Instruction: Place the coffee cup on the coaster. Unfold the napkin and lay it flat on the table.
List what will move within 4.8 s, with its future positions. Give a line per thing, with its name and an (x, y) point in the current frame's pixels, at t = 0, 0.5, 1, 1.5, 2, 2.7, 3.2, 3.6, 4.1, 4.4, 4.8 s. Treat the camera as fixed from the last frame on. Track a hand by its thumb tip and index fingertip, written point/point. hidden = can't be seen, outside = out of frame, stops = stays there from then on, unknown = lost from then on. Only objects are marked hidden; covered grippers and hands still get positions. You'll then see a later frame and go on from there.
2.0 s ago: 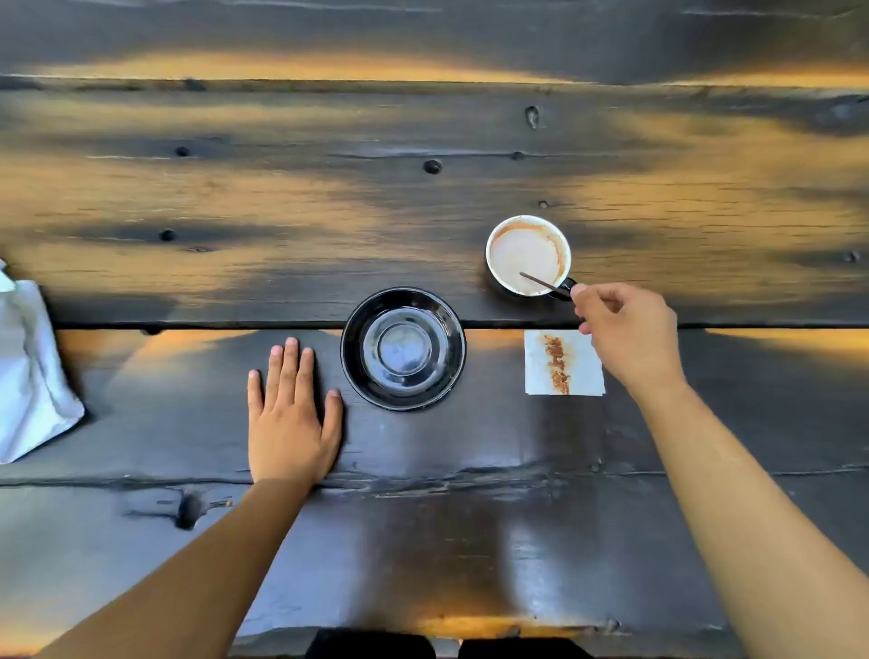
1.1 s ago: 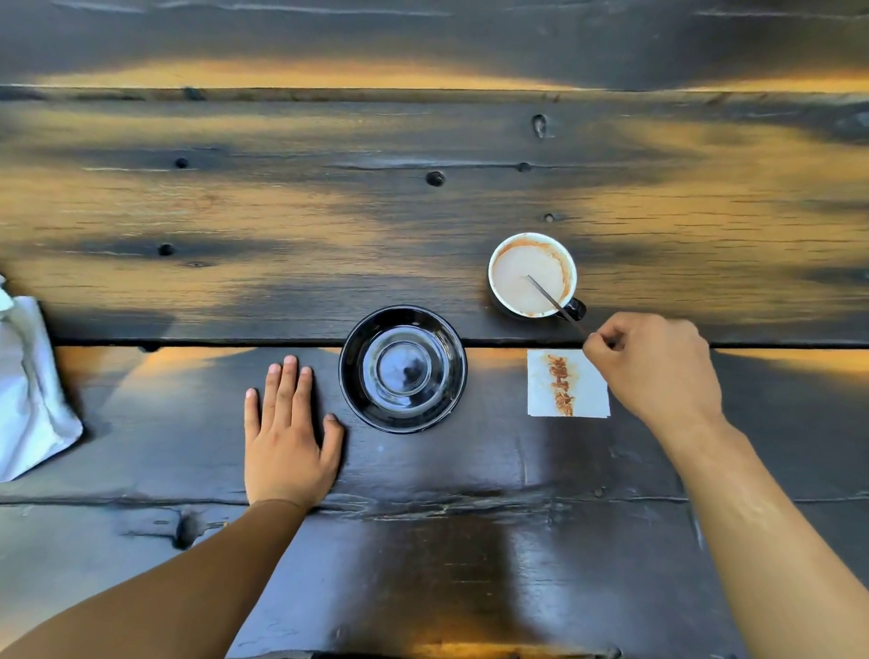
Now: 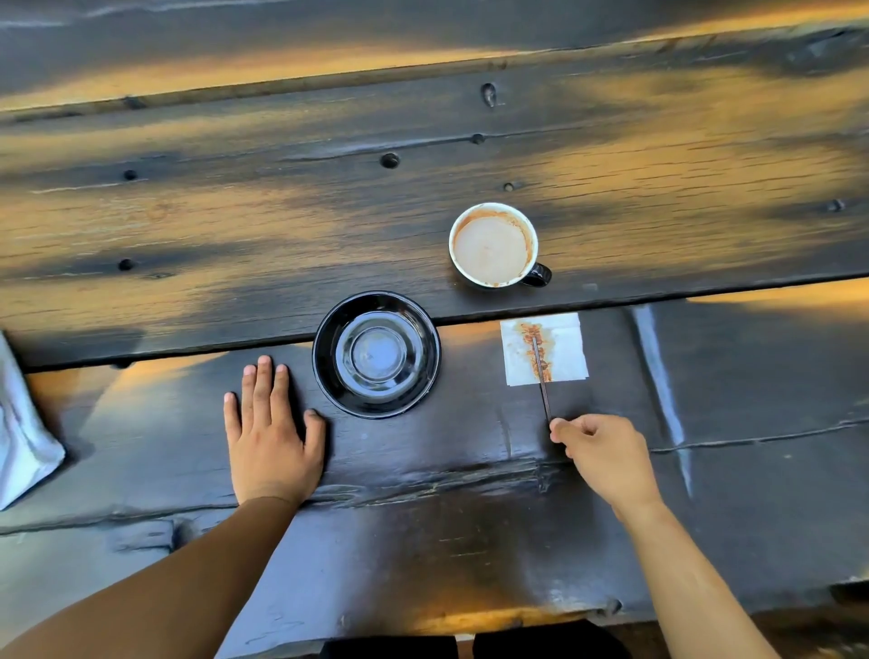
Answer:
black coffee cup with white interior: (494, 247) (494, 247) (495, 247) (478, 253) (393, 296) (367, 344) (372, 344) stops
left hand: (305, 412)/(275, 371) (306, 411)/(275, 371) (307, 411)/(276, 371) (305, 410)/(275, 370) (307, 410)/(276, 370) (310, 410)/(277, 368) (310, 411)/(277, 369) (309, 411)/(276, 369) (315, 474)/(294, 434) (323, 609)/(307, 534) outside/(254, 626)
right hand: (557, 419)/(559, 449) (570, 292)/(565, 286) (543, 258)/(530, 286) (521, 272)/(522, 301) (447, 299)/(464, 333) (420, 332)/(442, 362) (425, 334)/(429, 365) (436, 329)/(421, 335) (461, 470)/(460, 420) (498, 565)/(485, 491) (471, 595)/(474, 561)

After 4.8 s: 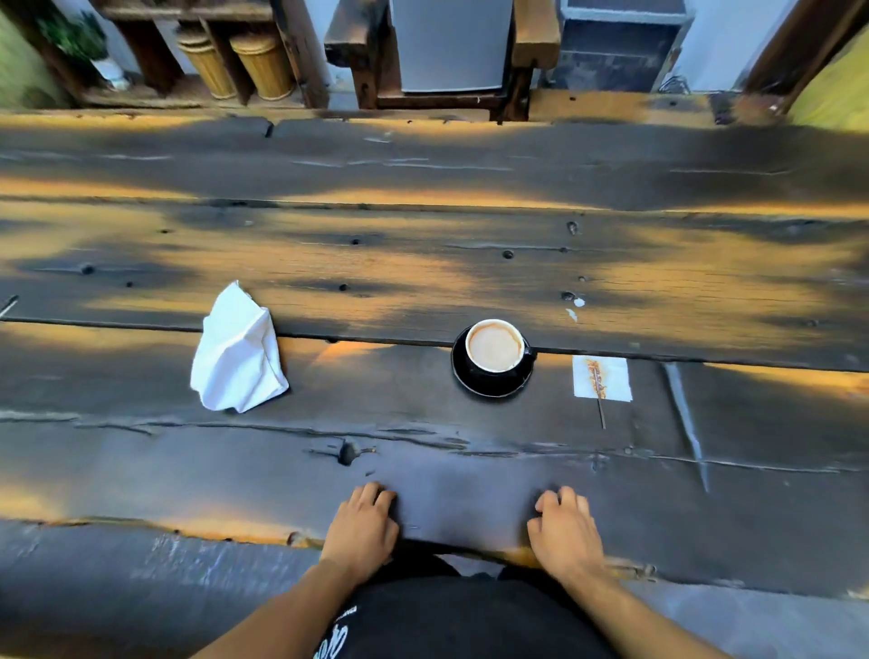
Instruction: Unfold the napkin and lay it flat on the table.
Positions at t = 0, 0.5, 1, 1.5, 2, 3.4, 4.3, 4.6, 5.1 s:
white cloth napkin: (238, 353) (238, 353) (238, 353) (238, 353) (237, 351) (235, 365) (182, 363) (183, 356) (231, 362)
left hand: (387, 524)/(387, 518) (293, 519)/(295, 526) (241, 510)/(234, 519) (163, 445)/(147, 454) (172, 360)/(173, 370) (187, 324)/(203, 331) (82, 314)/(56, 330) (42, 310)/(34, 322) (119, 330)/(117, 338)
right hand: (543, 521)/(543, 508) (447, 535)/(450, 548) (390, 510)/(395, 522) (290, 455)/(287, 467) (277, 391)/(274, 396) (247, 356)/(268, 319) (240, 360)/(241, 369) (281, 351)/(275, 364) (329, 323)/(326, 330)

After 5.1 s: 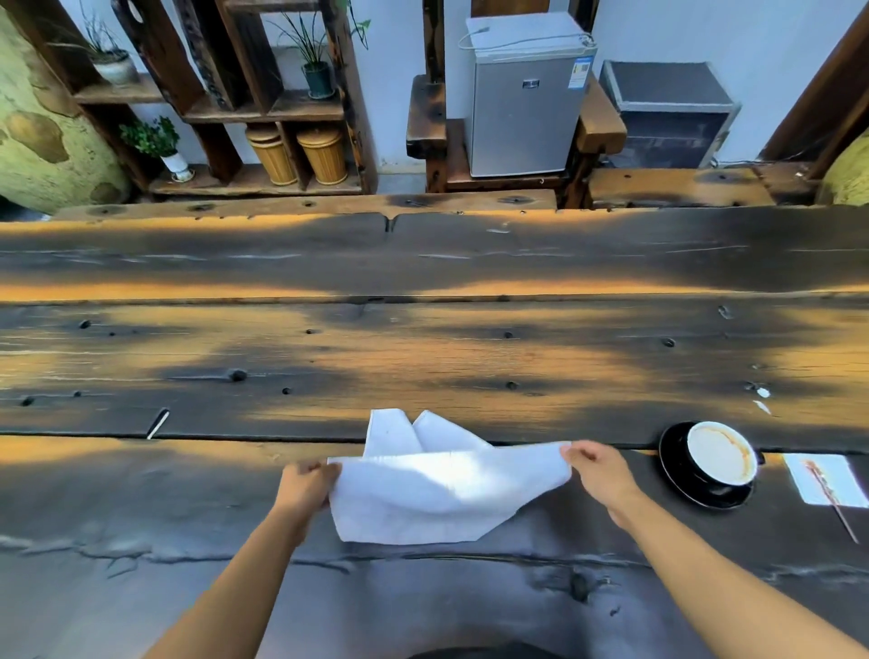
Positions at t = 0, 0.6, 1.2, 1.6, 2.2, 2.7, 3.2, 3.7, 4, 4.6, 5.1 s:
white cloth napkin: (434, 482) (437, 214) (440, 400) (450, 472) (453, 464) stops
left hand: (337, 459)/(340, 469) (257, 149)/(272, 160) (332, 485)/(331, 484) (335, 587)/(331, 590) (355, 460)/(353, 457) (384, 394)/(380, 373) (388, 396)/(378, 370) (386, 393)/(380, 369) (388, 396)/(379, 370) (389, 394)/(381, 368) (382, 438)/(374, 410)
right hand: (565, 441)/(558, 448) (613, 127)/(596, 140) (567, 474)/(565, 458) (572, 584)/(569, 574) (491, 458)/(497, 444) (389, 390)/(392, 373) (482, 389)/(496, 365) (383, 385)/(386, 365) (441, 390)/(445, 368) (492, 382)/(503, 362) (394, 433)/(395, 410)

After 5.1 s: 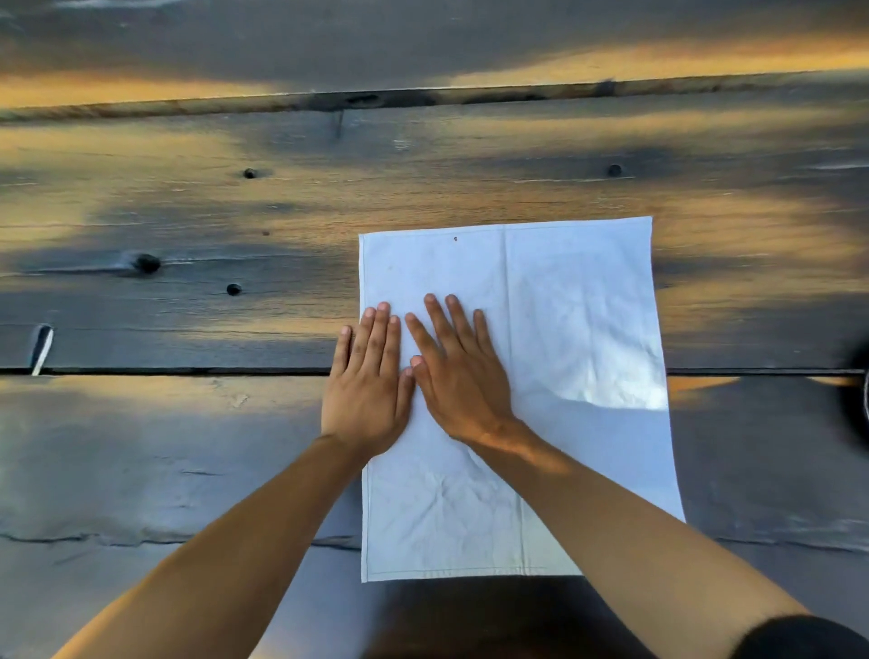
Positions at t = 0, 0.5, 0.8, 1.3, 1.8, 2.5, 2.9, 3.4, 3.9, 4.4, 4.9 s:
left hand: (404, 366)/(385, 318) (405, 367)/(389, 318) (405, 367)/(388, 317) (405, 367)/(389, 318) (402, 388)/(381, 338) (406, 477)/(388, 423) (407, 477)/(389, 422) (408, 477)/(390, 423) (405, 494)/(388, 442) (380, 589)/(374, 571) (379, 598)/(376, 605)
right hand: (422, 357)/(419, 315) (593, 344)/(605, 300) (451, 360)/(453, 315) (569, 361)/(582, 313) (548, 370)/(563, 329) (533, 461)/(542, 411) (566, 454)/(587, 409) (522, 479)/(528, 430) (615, 502)/(619, 464) (676, 575)/(656, 549) (680, 595)/(679, 596)

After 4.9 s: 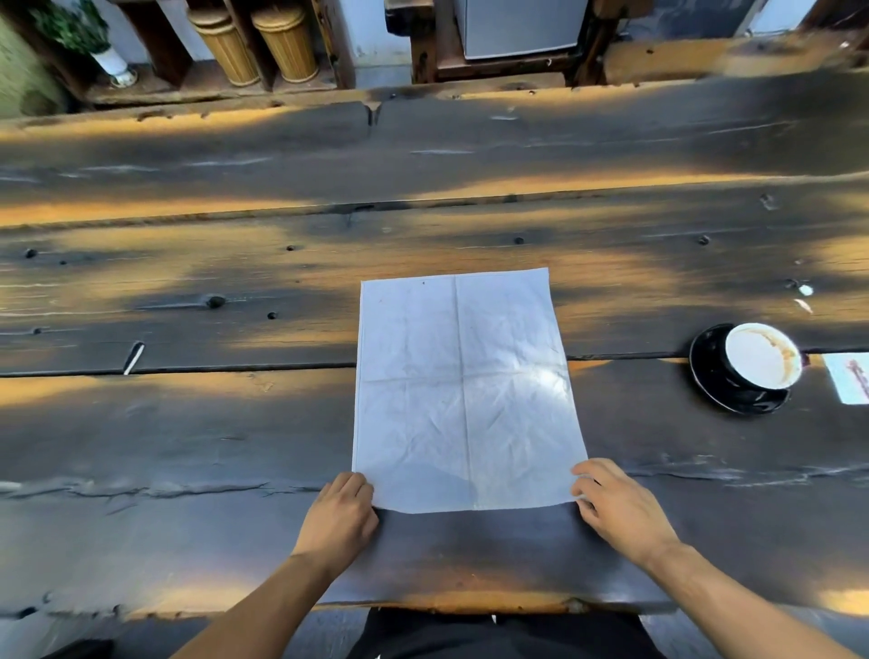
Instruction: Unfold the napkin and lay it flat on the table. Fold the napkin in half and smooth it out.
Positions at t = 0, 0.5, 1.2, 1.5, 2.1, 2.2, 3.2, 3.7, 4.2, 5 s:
white cloth napkin: (463, 386) (463, 389) (460, 431) (460, 421) (455, 389) stops
left hand: (359, 514)/(357, 520) (359, 504)/(359, 512) (347, 520)/(344, 533) (356, 482)/(349, 490) (343, 352)/(345, 359) (342, 345)/(344, 350) (360, 368)/(352, 349) (371, 372)/(356, 345) stops
right hand: (589, 517)/(584, 512) (597, 511)/(599, 512) (604, 515)/(598, 516) (589, 457)/(591, 467) (553, 333)/(551, 324) (550, 325)/(546, 319) (438, 343)/(439, 327) (423, 363)/(423, 333) (516, 336)/(523, 311) (511, 345)/(522, 315)

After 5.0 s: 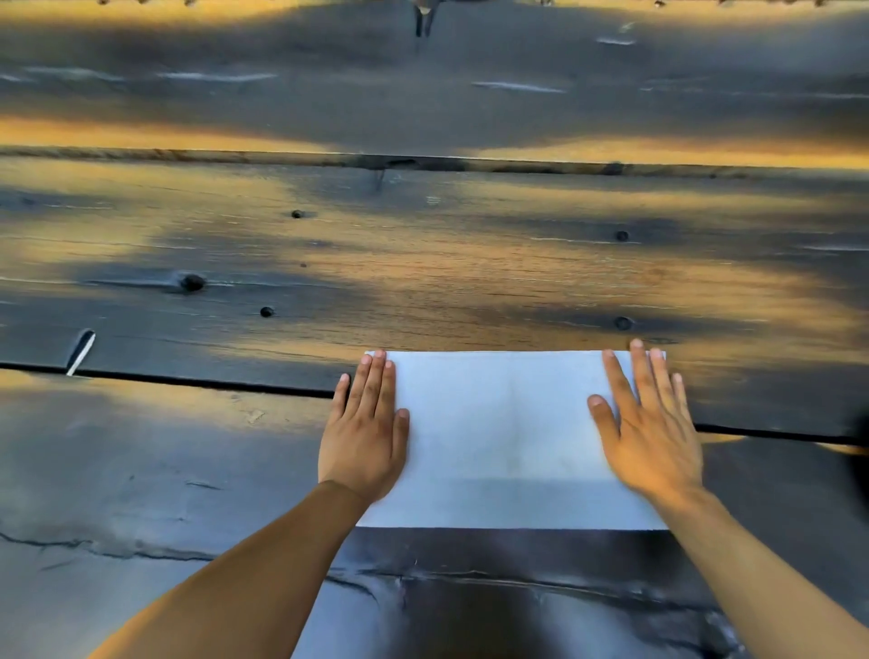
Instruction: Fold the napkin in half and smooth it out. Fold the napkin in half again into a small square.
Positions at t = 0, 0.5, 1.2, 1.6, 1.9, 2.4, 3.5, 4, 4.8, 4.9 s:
white cloth napkin: (515, 439) (515, 439) (515, 439) (515, 439) (515, 439) (515, 439) (469, 506) (418, 560) (411, 492) (411, 488)
left hand: (398, 407)/(382, 362) (391, 419)/(379, 371) (406, 455)/(389, 403) (405, 458)/(390, 405) (404, 457)/(389, 403) (414, 463)/(393, 401) outside/(516, 650) outside (305, 460)/(314, 488) (305, 453)/(314, 480)
right hand: (601, 398)/(619, 353) (499, 416)/(507, 369) (590, 473)/(607, 422) (419, 466)/(422, 421) (517, 477)/(524, 424) (627, 482)/(631, 448) outside/(558, 604) (553, 658)/(560, 656) (464, 398)/(463, 402) (460, 390)/(461, 397)

